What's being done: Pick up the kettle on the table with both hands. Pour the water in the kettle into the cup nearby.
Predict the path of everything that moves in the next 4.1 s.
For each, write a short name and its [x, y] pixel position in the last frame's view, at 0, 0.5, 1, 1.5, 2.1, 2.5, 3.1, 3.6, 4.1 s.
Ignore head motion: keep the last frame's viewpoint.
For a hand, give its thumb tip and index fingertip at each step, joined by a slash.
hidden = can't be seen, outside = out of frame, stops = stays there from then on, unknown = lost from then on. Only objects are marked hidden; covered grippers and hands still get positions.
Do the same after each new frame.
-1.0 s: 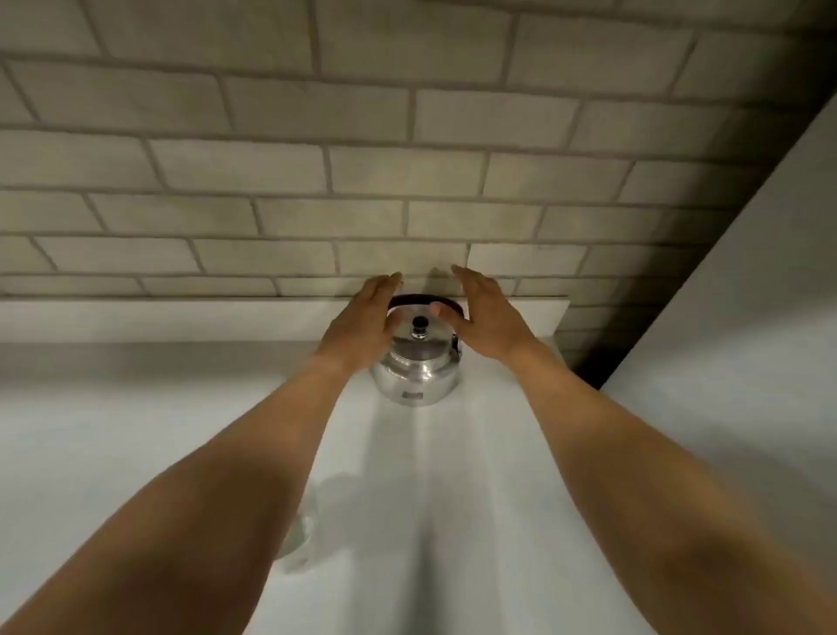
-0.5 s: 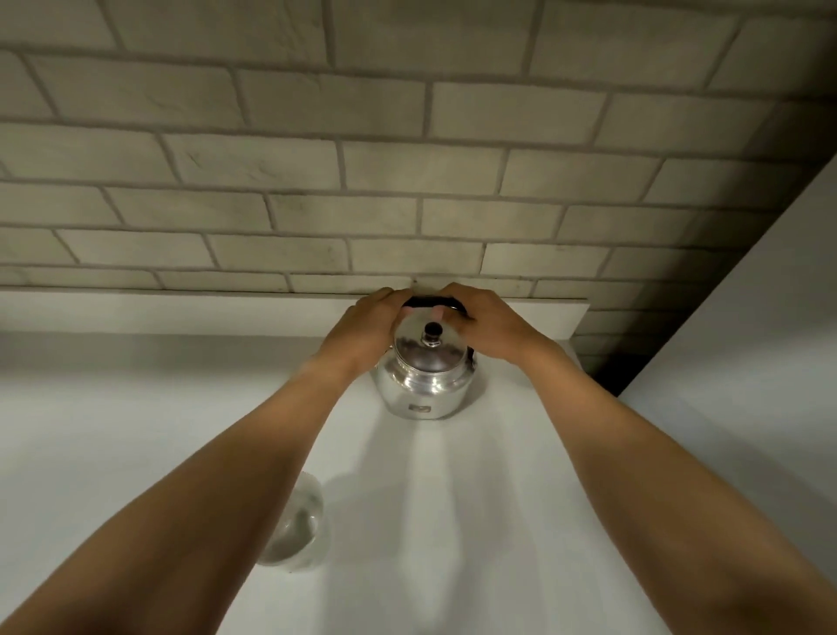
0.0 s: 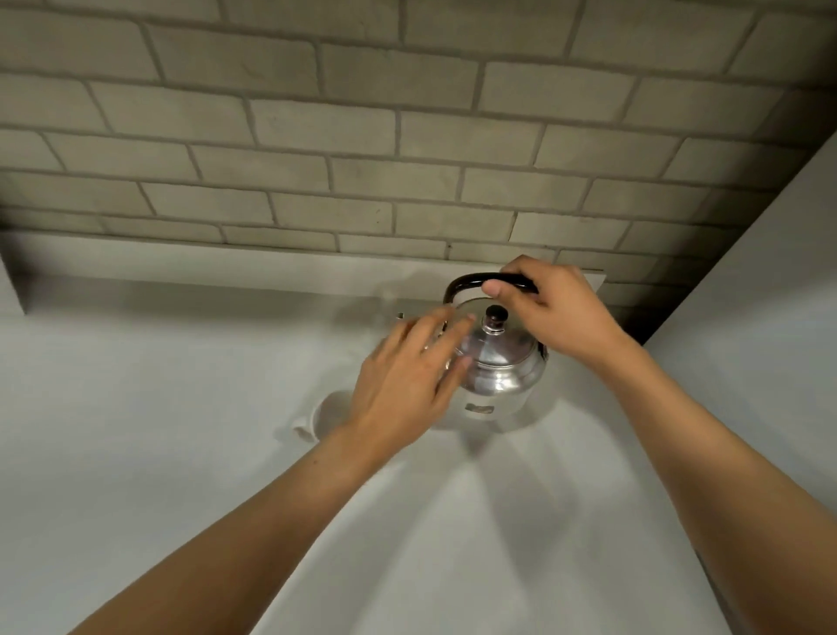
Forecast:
silver metal kettle with black handle: [489, 361] [497, 419] [487, 430] [479, 422] [493, 421] [497, 424] [496, 419] [492, 418] [486, 415]
left hand: [464, 355]/[463, 315] [502, 436]/[474, 374] [483, 434]/[447, 376] [461, 421]/[431, 367] [463, 420]/[431, 368] [464, 418]/[434, 367] [458, 412]/[431, 364] [453, 414]/[427, 369] [446, 411]/[424, 367]
right hand: [488, 281]/[498, 289] [490, 342]/[501, 343] [426, 348]/[440, 330] [372, 356]/[387, 337] [361, 354]/[375, 333] [357, 355]/[375, 330] [347, 354]/[371, 325] [345, 358]/[368, 328] [341, 356]/[372, 329]

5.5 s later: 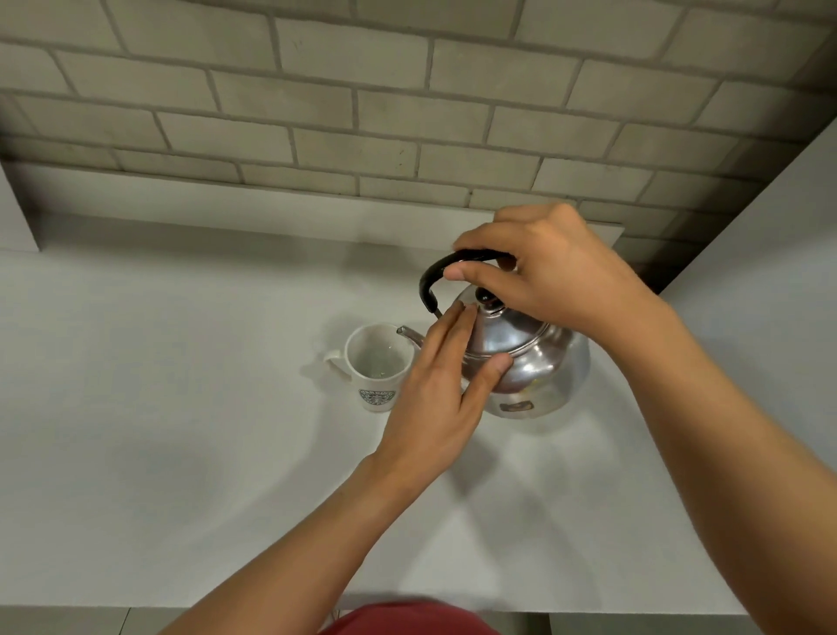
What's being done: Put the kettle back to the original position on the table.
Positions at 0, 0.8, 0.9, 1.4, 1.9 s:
silver metal kettle with black handle: [513, 351] [515, 343] [503, 327] [473, 263] [471, 252]
left hand: [501, 349]/[475, 300] [485, 276]/[497, 252] [479, 260]/[488, 236] [445, 213]/[452, 194] [448, 208]/[455, 196]
right hand: [447, 264]/[452, 241] [544, 268]/[533, 253] [554, 257]/[536, 237] [523, 221]/[508, 213] [517, 219]/[501, 214]

